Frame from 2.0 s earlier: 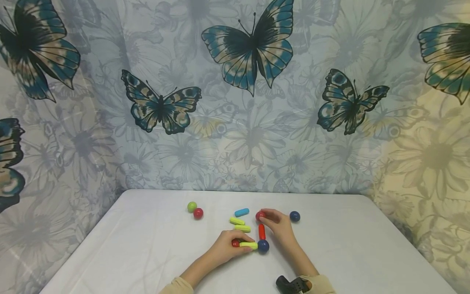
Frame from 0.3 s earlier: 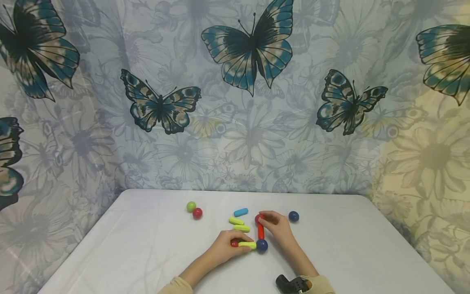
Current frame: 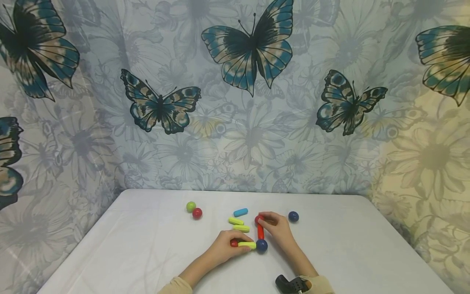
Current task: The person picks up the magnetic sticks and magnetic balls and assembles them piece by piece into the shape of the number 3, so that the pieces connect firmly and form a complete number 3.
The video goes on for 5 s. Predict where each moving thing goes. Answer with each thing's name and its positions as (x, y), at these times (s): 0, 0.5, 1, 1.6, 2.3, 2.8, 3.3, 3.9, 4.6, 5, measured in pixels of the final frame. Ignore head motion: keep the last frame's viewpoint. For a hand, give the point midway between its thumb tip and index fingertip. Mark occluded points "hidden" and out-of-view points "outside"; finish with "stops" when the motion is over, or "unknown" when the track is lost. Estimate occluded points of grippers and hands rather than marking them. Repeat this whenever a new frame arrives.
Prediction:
yellow-green magnetic stick: (242, 229) (242, 229) (242, 229) (242, 229) (239, 228) (238, 228) (238, 225) (241, 216) (255, 205) (257, 206)
right hand: (265, 219) (266, 215) (262, 210) (251, 215) (243, 223) (243, 226) (245, 225) (249, 213) (263, 204) (267, 205)

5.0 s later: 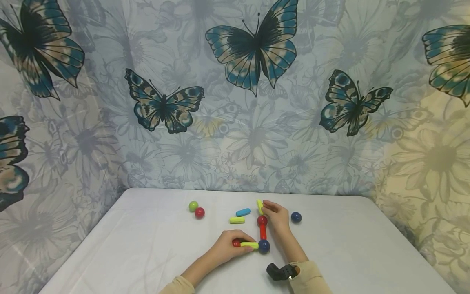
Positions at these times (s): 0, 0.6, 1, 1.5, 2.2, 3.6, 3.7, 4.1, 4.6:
right hand: (269, 206) (270, 207) (271, 207) (272, 208) (271, 207) (298, 201) (299, 203) (302, 212) (302, 216)

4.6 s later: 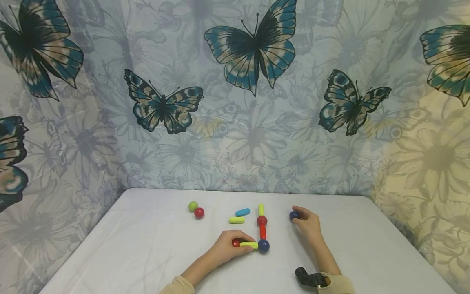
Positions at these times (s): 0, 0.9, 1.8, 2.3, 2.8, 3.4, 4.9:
dark blue magnetic ball: (295, 216) (286, 212) (273, 205) (268, 201) (265, 198) (262, 198) (260, 200)
right hand: (302, 216) (293, 210) (280, 204) (275, 200) (272, 198) (269, 197) (267, 199)

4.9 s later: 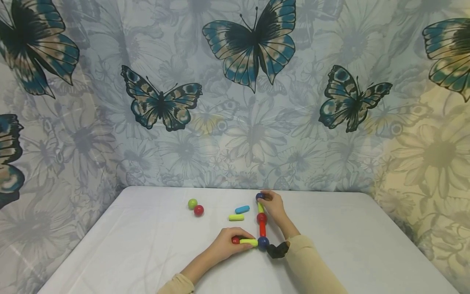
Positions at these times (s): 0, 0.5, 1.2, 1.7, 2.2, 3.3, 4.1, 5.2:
left hand: (260, 244) (260, 243) (260, 244) (260, 243) (260, 244) (248, 210) (247, 209) (247, 204)
right hand: (267, 197) (266, 198) (269, 200) (271, 206) (270, 208) stops

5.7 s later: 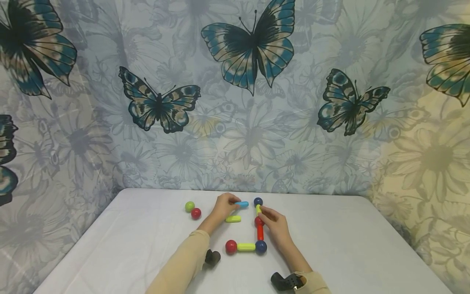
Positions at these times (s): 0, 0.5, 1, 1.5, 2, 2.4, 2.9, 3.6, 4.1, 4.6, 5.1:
left hand: (246, 205) (249, 202) (251, 201) (252, 200) (252, 202) (252, 200) (252, 201) (247, 199) (241, 210) (238, 219) (221, 208)

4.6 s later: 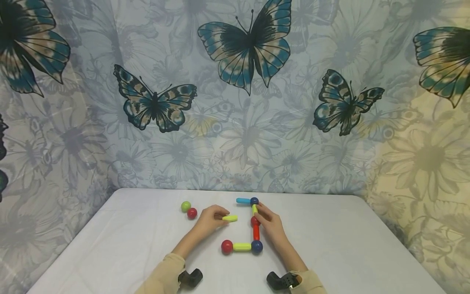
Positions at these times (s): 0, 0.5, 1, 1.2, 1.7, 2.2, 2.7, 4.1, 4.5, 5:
red magnetic ball: (192, 213) (192, 213) (192, 213) (193, 213) (196, 214) (200, 212) (207, 210) (229, 200) stops
left hand: (234, 219) (217, 207) (203, 209) (203, 211) (204, 215) (209, 211) (214, 210) (236, 199) stops

